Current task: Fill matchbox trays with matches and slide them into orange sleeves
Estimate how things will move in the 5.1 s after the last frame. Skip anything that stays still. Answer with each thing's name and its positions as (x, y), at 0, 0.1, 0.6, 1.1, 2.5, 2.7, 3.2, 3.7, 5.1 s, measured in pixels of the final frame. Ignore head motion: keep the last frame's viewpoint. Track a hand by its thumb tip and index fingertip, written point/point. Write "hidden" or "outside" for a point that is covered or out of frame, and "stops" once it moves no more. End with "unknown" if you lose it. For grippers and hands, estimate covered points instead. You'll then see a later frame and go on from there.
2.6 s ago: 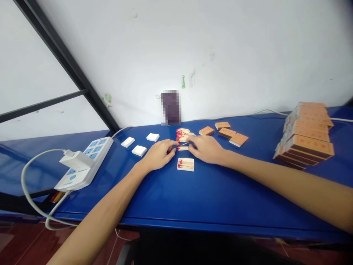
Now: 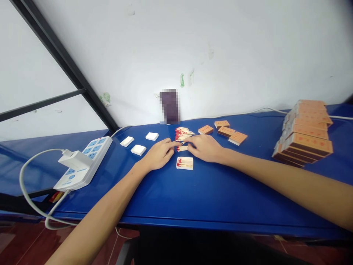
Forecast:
left hand: (173, 148)/(182, 145) (173, 148)/(181, 145) (171, 147)/(180, 144) (170, 147)/(179, 143) (173, 148)/(179, 145) (173, 148)/(180, 145) (173, 148)/(180, 144) (173, 148)/(180, 145) (181, 151)/(181, 147)
right hand: (189, 145)/(184, 143) (190, 145)/(184, 144) (189, 146)/(183, 142) (188, 146)/(183, 145) (185, 146)/(182, 141) (185, 146)/(182, 141) (185, 144)/(182, 141) (185, 145)/(182, 140) (184, 150)/(184, 148)

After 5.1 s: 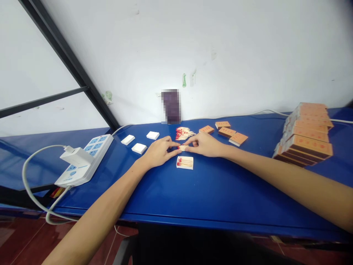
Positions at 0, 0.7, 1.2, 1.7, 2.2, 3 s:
small bunch of red-tipped matches: (183, 148) (182, 149) (181, 148) (182, 151) (183, 152) (185, 158)
left hand: (181, 150)/(181, 146) (181, 149)/(178, 150) (179, 150)/(175, 149) (179, 153)/(175, 153) (181, 155)/(177, 155) (181, 160)/(182, 157)
right hand: (185, 149)/(184, 147) (185, 148)/(188, 150) (187, 148)/(189, 149) (185, 151)/(188, 151) (188, 153)/(193, 155) (188, 162)/(193, 161)

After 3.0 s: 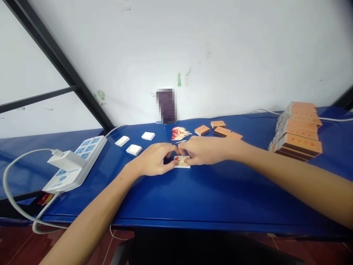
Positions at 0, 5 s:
right hand: (184, 162)/(189, 161) (186, 141)/(185, 140)

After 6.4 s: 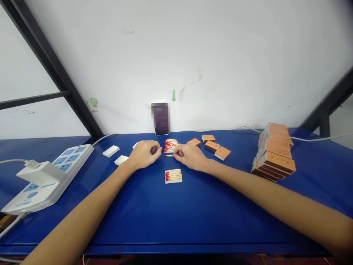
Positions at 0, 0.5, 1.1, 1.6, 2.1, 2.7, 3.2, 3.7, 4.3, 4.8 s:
left hand: (161, 149)/(158, 152) (161, 155)/(151, 158) (160, 152)/(161, 153) (161, 151)/(163, 150) (162, 152)/(167, 151) (162, 156)/(169, 153) (161, 156)/(166, 154) (161, 157)/(166, 157) stops
right hand: (175, 156)/(175, 158) (173, 156)/(170, 153) (174, 156)/(171, 154) (175, 156)/(173, 156) (175, 156)/(170, 155) (176, 155)/(171, 155) (177, 155)/(172, 156) (178, 155)/(172, 156) (178, 152)/(176, 154) (179, 153)/(178, 155)

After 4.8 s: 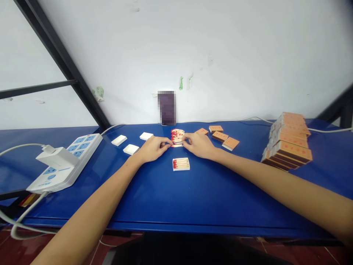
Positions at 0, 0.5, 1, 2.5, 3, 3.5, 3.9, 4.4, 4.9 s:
right hand: (185, 142)/(185, 144) (184, 142)/(184, 144) (183, 141)/(182, 143) (184, 144)/(181, 145) (181, 148)/(176, 148) (180, 149)/(174, 147) (180, 148)/(174, 148) (180, 148)/(175, 145) (180, 147)/(177, 148)

